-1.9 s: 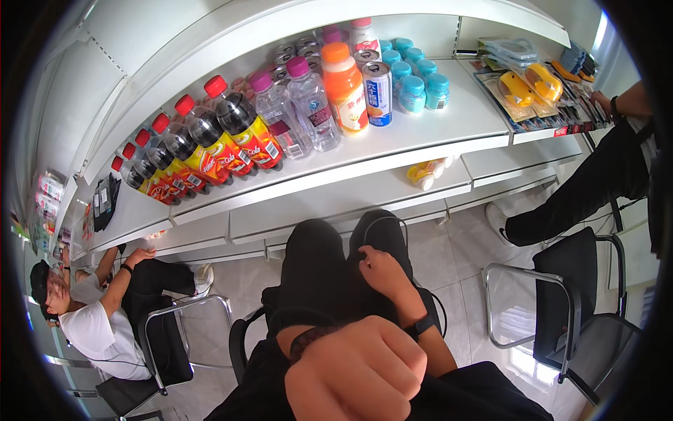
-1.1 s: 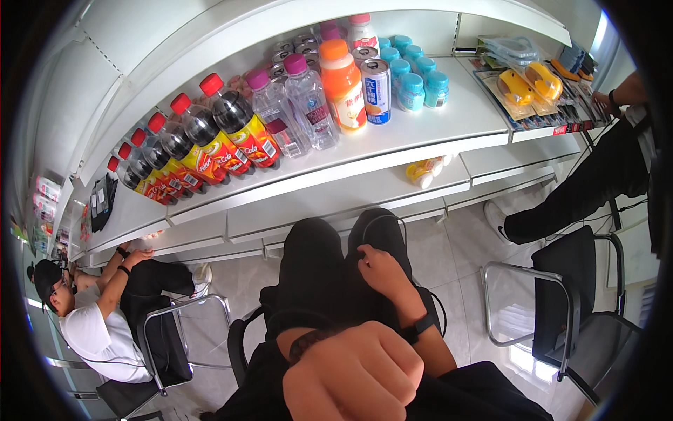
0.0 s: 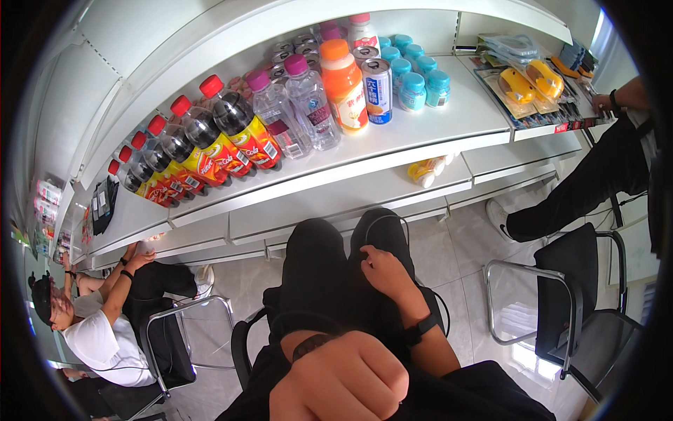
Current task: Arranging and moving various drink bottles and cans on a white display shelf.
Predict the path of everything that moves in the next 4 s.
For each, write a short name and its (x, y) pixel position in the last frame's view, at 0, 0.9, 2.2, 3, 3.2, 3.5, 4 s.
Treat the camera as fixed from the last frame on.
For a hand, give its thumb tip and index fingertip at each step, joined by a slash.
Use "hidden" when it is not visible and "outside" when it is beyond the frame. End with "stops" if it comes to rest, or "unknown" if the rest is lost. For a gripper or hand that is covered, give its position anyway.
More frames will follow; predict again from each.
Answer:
left hand: outside outside/(314, 409) outside outside outside outside outside

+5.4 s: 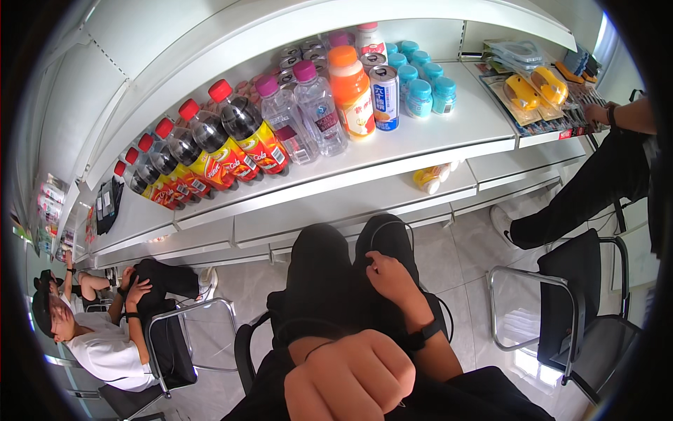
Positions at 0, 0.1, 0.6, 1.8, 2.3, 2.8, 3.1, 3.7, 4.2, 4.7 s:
clear water bottle with purple cap: (320, 109) (320, 109) (320, 109) (404, 109) stops
clear water bottle with purple cap: (286, 120) (286, 120) (286, 120) (286, 120) (307, 116) (324, 113) (328, 110) (375, 134) (373, 126) (373, 126)
left hand: outside/(330, 409) outside (380, 212)/(360, 202) (407, 74)/(395, 50) (302, 98)/(295, 71) (323, 107)/(325, 78) (336, 96)/(335, 69) (384, 84)/(382, 55) (341, 161)/(336, 146) (317, 154)/(307, 134)

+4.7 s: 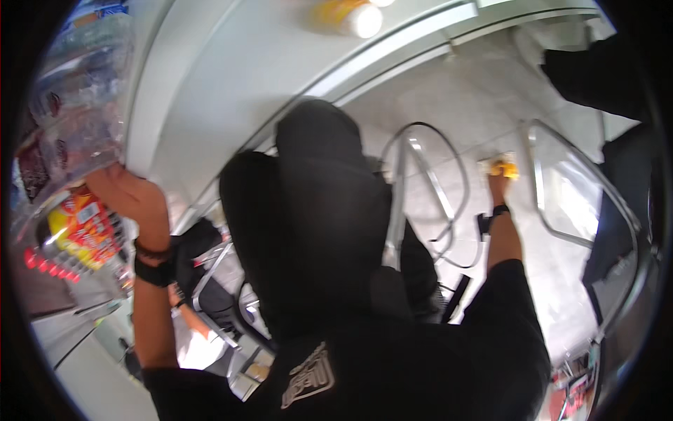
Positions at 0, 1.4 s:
left hand: (109, 170)/(93, 153) (93, 185)/(83, 175)

